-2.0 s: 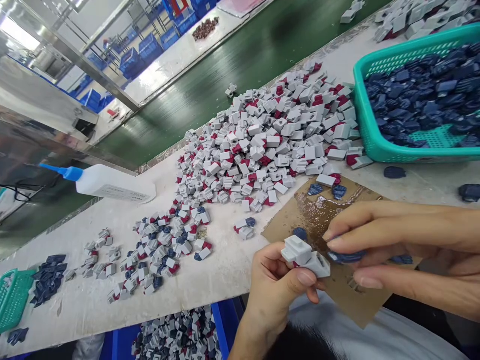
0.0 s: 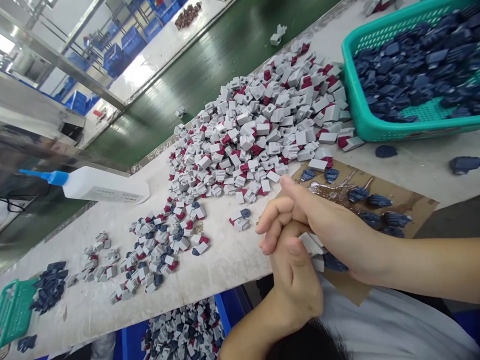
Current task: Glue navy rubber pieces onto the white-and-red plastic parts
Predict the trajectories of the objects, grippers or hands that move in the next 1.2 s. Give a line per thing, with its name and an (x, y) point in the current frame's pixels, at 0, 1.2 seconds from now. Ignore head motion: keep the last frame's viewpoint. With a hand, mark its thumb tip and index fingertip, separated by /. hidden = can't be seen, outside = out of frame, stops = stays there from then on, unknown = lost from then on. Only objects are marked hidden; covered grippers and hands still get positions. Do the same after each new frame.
white-and-red plastic part: (313, 250) (251, 240)
navy rubber piece: (335, 262) (263, 236)
left hand: (291, 235)/(311, 214) (233, 223)/(257, 230)
right hand: (263, 170)/(261, 235) (228, 140)/(218, 191)

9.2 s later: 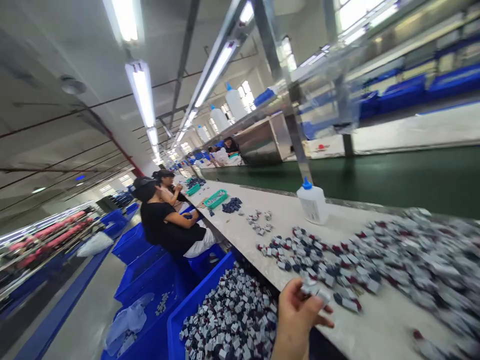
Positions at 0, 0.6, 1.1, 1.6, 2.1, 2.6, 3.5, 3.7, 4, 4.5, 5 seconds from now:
white-and-red plastic part: (316, 291) outside outside outside outside outside outside outside outside outside outside
left hand: (319, 290)/(309, 283) outside outside outside outside outside outside outside outside outside outside

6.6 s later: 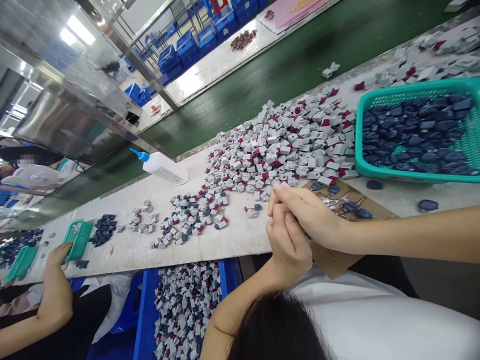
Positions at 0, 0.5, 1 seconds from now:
left hand: (288, 215)/(300, 207) (251, 194)/(272, 198) (254, 198)/(270, 201)
right hand: (270, 182)/(274, 217) (245, 147)/(237, 188) (274, 111)/(251, 137)

